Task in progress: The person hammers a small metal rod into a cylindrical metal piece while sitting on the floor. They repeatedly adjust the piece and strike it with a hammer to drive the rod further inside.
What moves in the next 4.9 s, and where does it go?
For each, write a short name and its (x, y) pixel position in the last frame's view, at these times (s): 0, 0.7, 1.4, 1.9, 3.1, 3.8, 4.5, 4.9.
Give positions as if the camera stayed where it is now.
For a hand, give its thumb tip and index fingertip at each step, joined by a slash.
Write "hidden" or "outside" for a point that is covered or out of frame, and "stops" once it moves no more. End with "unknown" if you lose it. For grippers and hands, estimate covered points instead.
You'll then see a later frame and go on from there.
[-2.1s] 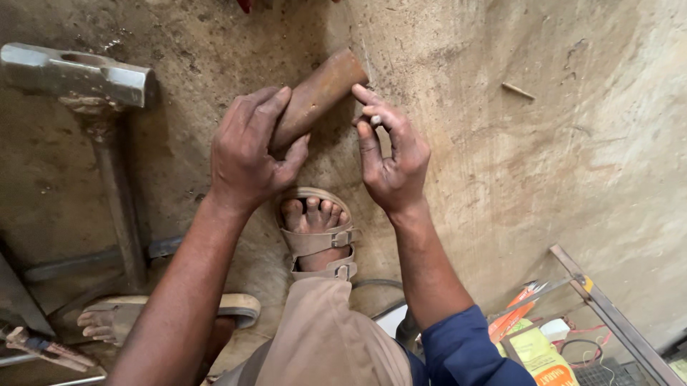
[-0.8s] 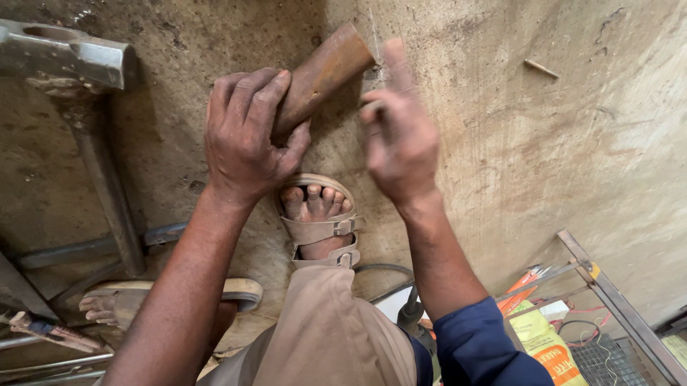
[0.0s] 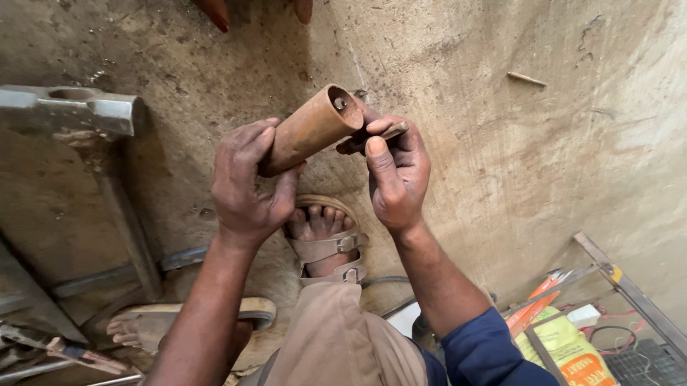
rusty metal pipe: (307, 131) (299, 129) (295, 123) (291, 132) (299, 111) (300, 94) stops
small metal rod: (391, 132) (369, 112) (344, 106) (342, 131) (376, 100) (365, 49) (348, 36) (348, 30)
left hand: (293, 161)/(270, 134) (298, 160)/(270, 139) (309, 154)/(268, 129) (306, 155)/(267, 135) (311, 136)/(270, 115) (308, 138)/(268, 116) (308, 140)/(270, 121) (306, 140)/(270, 122)
right hand: (378, 142)/(373, 127) (357, 123)/(349, 111) (323, 113)/(330, 100) (317, 127)/(328, 113) (354, 89)/(364, 77) (345, 57)/(354, 24) (327, 49)/(331, 18) (328, 46)/(329, 17)

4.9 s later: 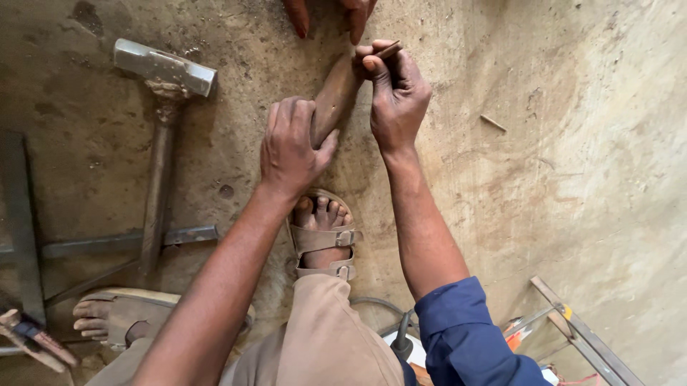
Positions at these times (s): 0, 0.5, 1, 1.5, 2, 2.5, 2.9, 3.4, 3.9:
steel sledge hammer: (166, 98) (166, 98) (164, 90) (369, 91) (363, 89) (366, 113) (287, 80) (244, 104) (251, 103)
small metal rod: (384, 53) (376, 57) (378, 88) hidden hidden hidden (391, 83) (397, 65) (388, 64)
left hand: (332, 134)/(312, 110) (339, 138)/(312, 107) (177, 123)/(148, 97) (373, 120)/(337, 109) (366, 114)/(333, 104) (378, 115)/(350, 93) (309, 112)/(275, 97) (264, 120)/(239, 119) (271, 120)/(247, 120)
right hand: (370, 60)/(373, 43) (361, 63)/(363, 49) (357, 64)/(360, 54) (356, 81)/(363, 71) (357, 82)/(362, 74) (360, 75)/(364, 60) (371, 72)/(371, 62) (382, 73)/(382, 55) (372, 71)/(373, 55)

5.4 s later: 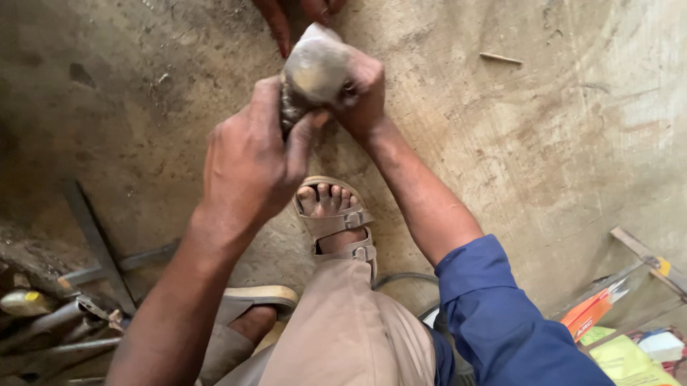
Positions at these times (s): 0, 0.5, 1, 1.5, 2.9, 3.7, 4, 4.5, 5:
rusty metal pipe: (290, 100) (290, 100) (290, 100) (290, 100) (290, 100) (313, 119) (318, 140) (308, 165) (314, 180)
steel sledge hammer: (309, 88) (322, 81) (216, 122) (221, 119) (209, 129) (193, 125) (225, 129) stops
small metal rod: hidden hidden (350, 54) (326, 43) (370, 67) (348, 116) (361, 149) (373, 199) (381, 200)
left hand: (322, 114)/(291, 80) (322, 122)/(295, 88) (239, 141)/(219, 143) (249, 138)/(222, 135) (243, 150)/(216, 148) (214, 140)/(181, 137) (238, 149)/(207, 141) (323, 212)/(298, 171) (332, 211)/(308, 177)
right hand: (308, 76)/(321, 52) (313, 71)/(316, 53) (338, 62)/(337, 44) (312, 54)/(309, 44) (354, 65)/(350, 57) (314, 135)/(336, 114) (317, 157)/(345, 148) (331, 186)/(357, 182) (333, 187)/(365, 184)

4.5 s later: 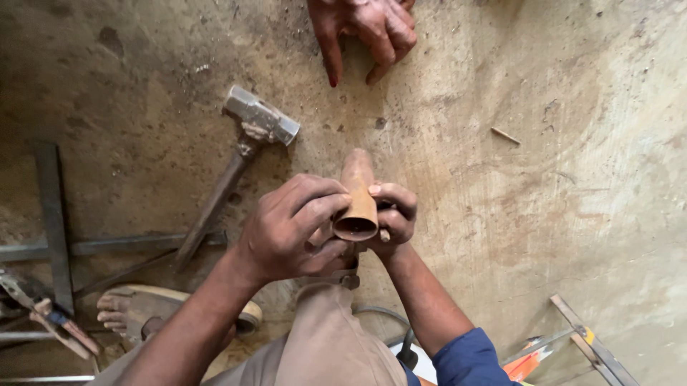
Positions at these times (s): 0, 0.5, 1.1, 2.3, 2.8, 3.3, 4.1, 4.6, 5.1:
rusty metal pipe: (356, 194) (359, 208) (355, 208) (347, 132) (346, 130) (344, 130) (342, 136) stops
steel sledge hammer: (252, 137) (252, 137) (252, 137) (252, 137) (252, 137) (252, 137) (256, 133) (380, 146) (459, 199)
small metal rod: (384, 234) (392, 236) (388, 238) (420, 109) (404, 107) (397, 103) (384, 129) hidden hidden
left hand: (350, 240)/(345, 197) (360, 241)/(352, 205) (350, 247)/(349, 213) (336, 169)/(324, 132) (337, 166)/(320, 130) (338, 167)/(319, 130) (253, 160)/(238, 133) (374, 179)/(356, 139) (427, 224)/(424, 165)
right hand: (346, 213)/(372, 215) (347, 214)/(379, 218) (344, 213)/(374, 218) (418, 112)/(418, 99) (394, 111)/(404, 91) (385, 107)/(395, 90) (363, 112)/(370, 105) (367, 116)/(377, 100) (367, 118)/(369, 99)

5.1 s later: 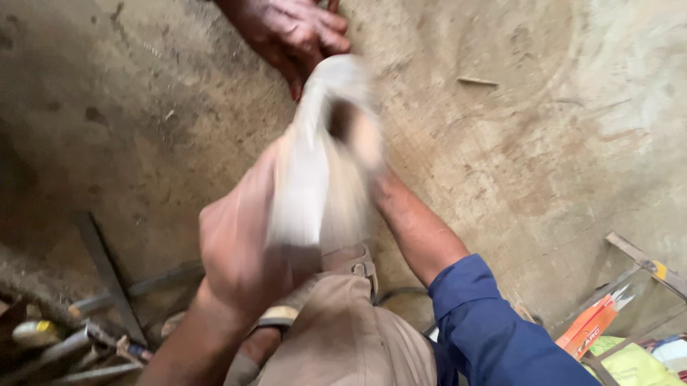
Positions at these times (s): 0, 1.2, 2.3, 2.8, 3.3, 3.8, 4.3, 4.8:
rusty metal pipe: (304, 136) (304, 136) (302, 135) (296, 134) (292, 134) (285, 143) stops
steel sledge hammer: (317, 172) (217, 151) (168, 151) (168, 151) (168, 151) (171, 149) (294, 148) (325, 235)
small metal rod: hidden (350, 94) (343, 90) (337, 91) (329, 94) (317, 109) (324, 108) (332, 107)
left hand: (321, 201)/(286, 149) (238, 161)/(212, 155) (321, 167)/(287, 133) (309, 167)/(281, 132) (309, 165)/(281, 129) (199, 170)/(156, 159) (300, 177)/(274, 165) (328, 209)/(296, 172)
right hand: (318, 112)/(313, 94) (336, 100)/(337, 86) (328, 94)/(330, 80) (322, 98)/(323, 84) (314, 99)/(310, 90) (303, 105)/(299, 99) (296, 114)/(295, 103) (300, 112)/(294, 96)

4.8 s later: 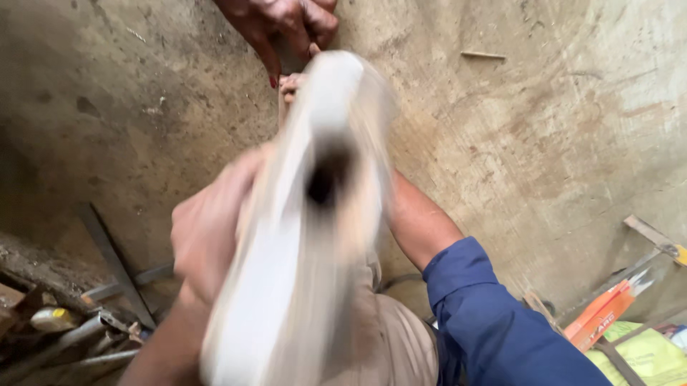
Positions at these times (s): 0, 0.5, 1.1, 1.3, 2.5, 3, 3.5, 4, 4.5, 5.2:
rusty metal pipe: (274, 128) (274, 128) (274, 128) (269, 121) (303, 169) (294, 167) (304, 190) (301, 185) (302, 179) (295, 187)
steel sledge hammer: (301, 225) (193, 154) (177, 148) (180, 148) (180, 148) (180, 148) (180, 148) (180, 148) (180, 148) (186, 154)
small metal rod: (322, 88) (330, 87) (362, 94) (349, 84) (326, 151) (318, 144) (314, 149) (328, 148) (329, 153) (324, 157)
left hand: (306, 197)/(268, 158) (215, 169)/(185, 169) (192, 158)/(162, 157) (269, 153)/(242, 135) (330, 173)/(307, 185) (298, 151)/(277, 142) (302, 170)/(292, 160) (298, 166)/(293, 161) (299, 165)/(290, 154) (202, 175)/(177, 164)
right hand: (291, 95)/(284, 78) (318, 83)/(313, 87) (354, 101)/(357, 88) (340, 90)/(341, 77) (322, 150)/(310, 139) (312, 143)/(301, 131) (308, 154)/(308, 143) (326, 147)/(325, 135) (317, 158)/(316, 149) (314, 158)/(315, 152)

